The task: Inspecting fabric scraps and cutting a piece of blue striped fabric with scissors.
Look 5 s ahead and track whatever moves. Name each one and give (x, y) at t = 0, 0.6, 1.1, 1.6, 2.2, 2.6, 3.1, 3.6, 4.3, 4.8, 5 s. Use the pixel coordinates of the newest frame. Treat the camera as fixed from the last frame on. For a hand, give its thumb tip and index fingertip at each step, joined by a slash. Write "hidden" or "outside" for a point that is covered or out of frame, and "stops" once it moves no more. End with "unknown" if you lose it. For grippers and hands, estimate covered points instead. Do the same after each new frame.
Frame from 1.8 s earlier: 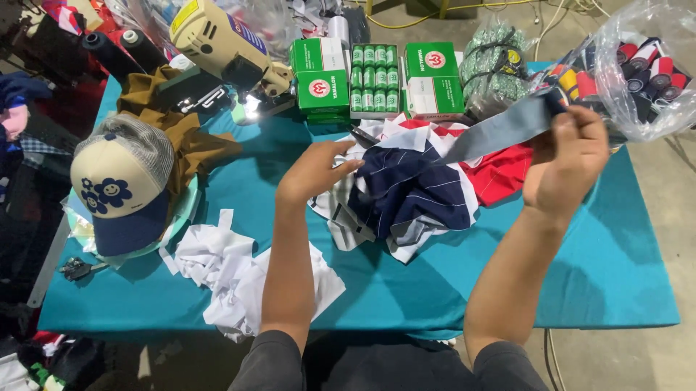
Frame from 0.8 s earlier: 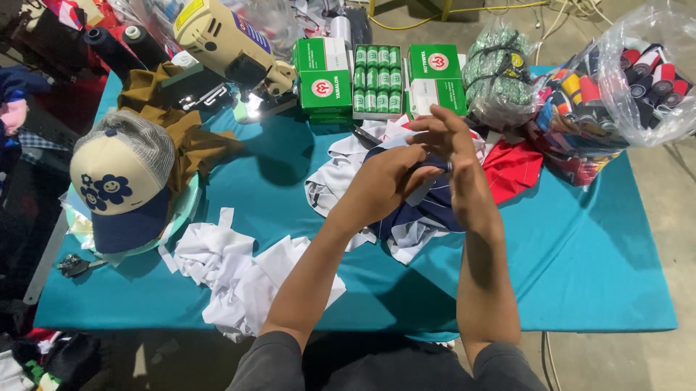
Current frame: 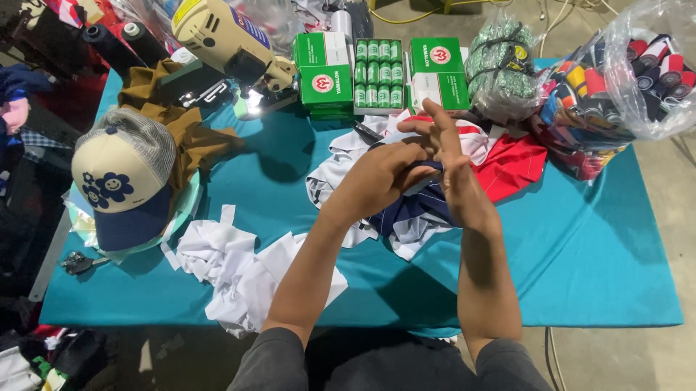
rolled navy fabric strip: (426, 166) (414, 151) (418, 146) (414, 147) (418, 147) (415, 153) (402, 155) (416, 137) (423, 142) (424, 139) (390, 112)
left hand: (431, 171)/(428, 163) (412, 161)/(416, 149) (413, 153)/(418, 135) (413, 153)/(421, 141) (412, 150)/(420, 138) (396, 140)/(412, 135) (396, 147)/(393, 147) (413, 146)/(418, 132) (414, 149)/(422, 134) (413, 147)/(417, 128) (381, 124)/(378, 108)
right hand: (479, 165)/(432, 101) (425, 151)/(429, 140) (429, 146)/(429, 132) (437, 144)/(427, 126) (424, 149)/(427, 131) (423, 148)/(417, 139) (413, 147)/(404, 141) (431, 141)/(427, 126) (428, 148)/(432, 127) (428, 148)/(432, 124) (397, 160)/(399, 154)

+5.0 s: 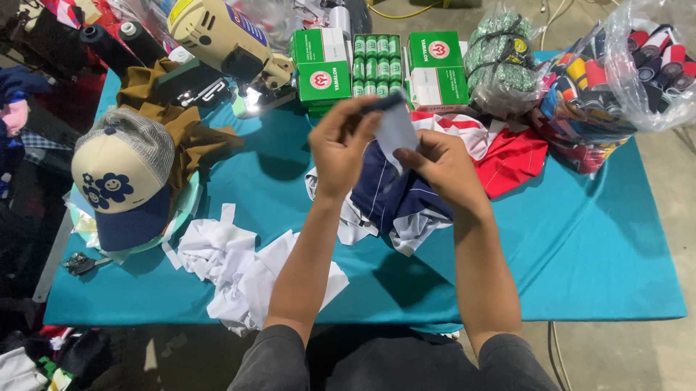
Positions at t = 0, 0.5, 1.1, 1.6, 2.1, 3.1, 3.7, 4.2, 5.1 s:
rolled navy fabric strip: (386, 106) (261, 77) (415, 152) (458, 123) (591, 98) (429, 143) (422, 139) (415, 136) (415, 139)
left hand: (377, 118)/(374, 102) (266, 91)/(255, 79) (409, 152)/(421, 141) (443, 157)/(438, 155) (362, 112)/(360, 120) (425, 150)/(431, 132) (418, 146)/(426, 128) (410, 142)/(418, 126) (415, 147)/(418, 125)
right hand: (394, 154)/(395, 149) (429, 137)/(428, 137) (422, 153)/(423, 135) (476, 123)/(479, 115) (596, 105)/(603, 102) (505, 141)/(478, 76) (469, 136)/(447, 96) (434, 143)/(425, 115) (417, 142)/(414, 124)

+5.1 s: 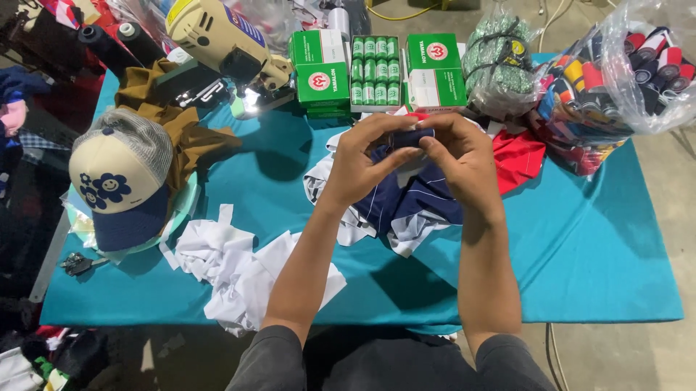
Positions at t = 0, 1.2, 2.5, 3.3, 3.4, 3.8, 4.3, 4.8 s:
rolled navy fabric strip: (412, 139) (423, 129) (664, 26) hidden hidden hidden hidden hidden
navy pinstriped fabric piece: (409, 193) (409, 193) (409, 193) (425, 209) (426, 206) (425, 212) (425, 223) (444, 219)
left hand: (412, 147)/(415, 125) (416, 143)/(414, 123) (424, 171)/(410, 143) (402, 156)/(400, 150) (403, 157)/(400, 152) (401, 158)/(400, 152) (396, 162)/(400, 152) (425, 178)/(403, 167)
right hand: (414, 141)/(411, 124) (427, 134)/(428, 115) (618, 51)/(619, 34) (429, 184)/(438, 171) (430, 184)/(439, 173) (442, 185)/(447, 186) (462, 186)/(457, 174) (469, 178)/(474, 170)

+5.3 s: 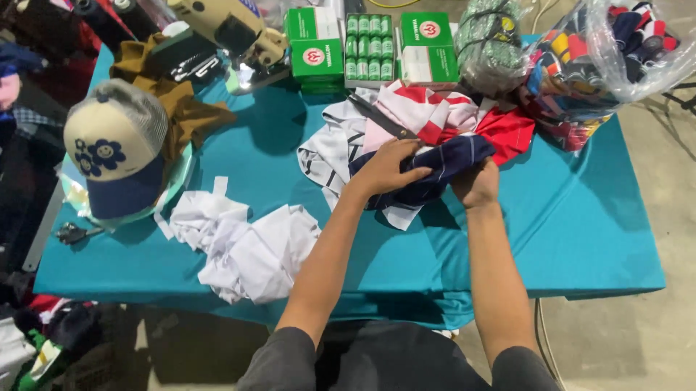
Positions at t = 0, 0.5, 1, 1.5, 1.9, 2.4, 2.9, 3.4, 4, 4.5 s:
navy pinstriped fabric piece: (433, 168) (436, 151) (436, 96) (392, 96) (371, 124) (399, 120) (406, 131) (410, 128) (389, 115) (383, 147)
left hand: (430, 167)/(425, 148) (413, 130)/(397, 106) (346, 40)/(351, 28) (324, 32)/(288, 6) (373, 167)/(347, 174) (382, 127)/(395, 128) (340, 110)/(345, 118) (346, 105)/(335, 92) (348, 139)/(342, 134) (334, 191)/(341, 193)
right hand: (477, 146)/(461, 138) (524, 124)/(513, 109) (538, 69)/(556, 94) (487, 71)/(505, 48) (428, 179)/(437, 169) (450, 125)/(432, 128) (474, 139)/(459, 136) (451, 143)/(461, 125) (428, 156)/(423, 154) (454, 202)/(437, 183)

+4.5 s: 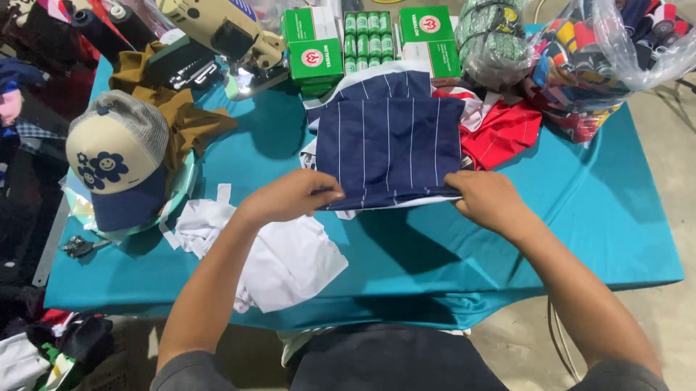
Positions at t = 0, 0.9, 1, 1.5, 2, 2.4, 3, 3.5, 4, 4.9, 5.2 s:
navy pinstriped fabric piece: (386, 147) (382, 81) (384, 84) (390, 85) (391, 88) (389, 87) (393, 84) (385, 88) (383, 79) (377, 78) (374, 79)
black scissors with white-wrapped handle: hidden (438, 160) (438, 160) (435, 156) (438, 154) (451, 195) (431, 174) (400, 153) (399, 200) (380, 152) (381, 155)
left hand: (337, 194)/(344, 196) (351, 110)/(332, 92) (356, 120)/(329, 102) (336, 126)/(317, 109) (337, 123)/(323, 103) (336, 122)/(320, 107) (357, 80)/(354, 78) (351, 113)/(354, 115) (347, 102)/(339, 102) (360, 113)/(347, 83) (363, 114)/(351, 78)
right hand: (461, 200)/(443, 182) (450, 123)/(442, 90) (448, 138)/(441, 96) (439, 181)/(450, 163) (439, 167)/(446, 165) (466, 217)/(472, 228) (428, 238)/(428, 215) (408, 185)/(388, 184) (422, 238)/(398, 224) (388, 193)/(376, 194) (387, 207)/(381, 200)

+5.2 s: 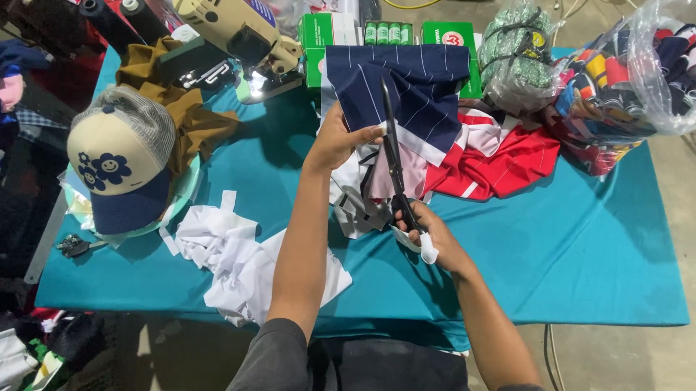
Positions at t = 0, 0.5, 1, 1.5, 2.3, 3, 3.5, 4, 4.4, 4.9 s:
left hand: (382, 132)/(372, 94) (383, 134)/(371, 94) (382, 134)/(371, 94) (382, 142)/(373, 100) (376, 137)/(368, 97) (366, 135)/(355, 89) (386, 143)/(379, 95) (379, 145)/(373, 103) (380, 144)/(374, 104) (383, 146)/(375, 98)
right hand: (400, 231)/(393, 221) (403, 239)/(399, 223) (404, 233)/(401, 224) (402, 238)/(399, 228) (399, 232)/(401, 226) (403, 242)/(398, 233) (412, 242)/(401, 230) (404, 234)/(405, 227) stops

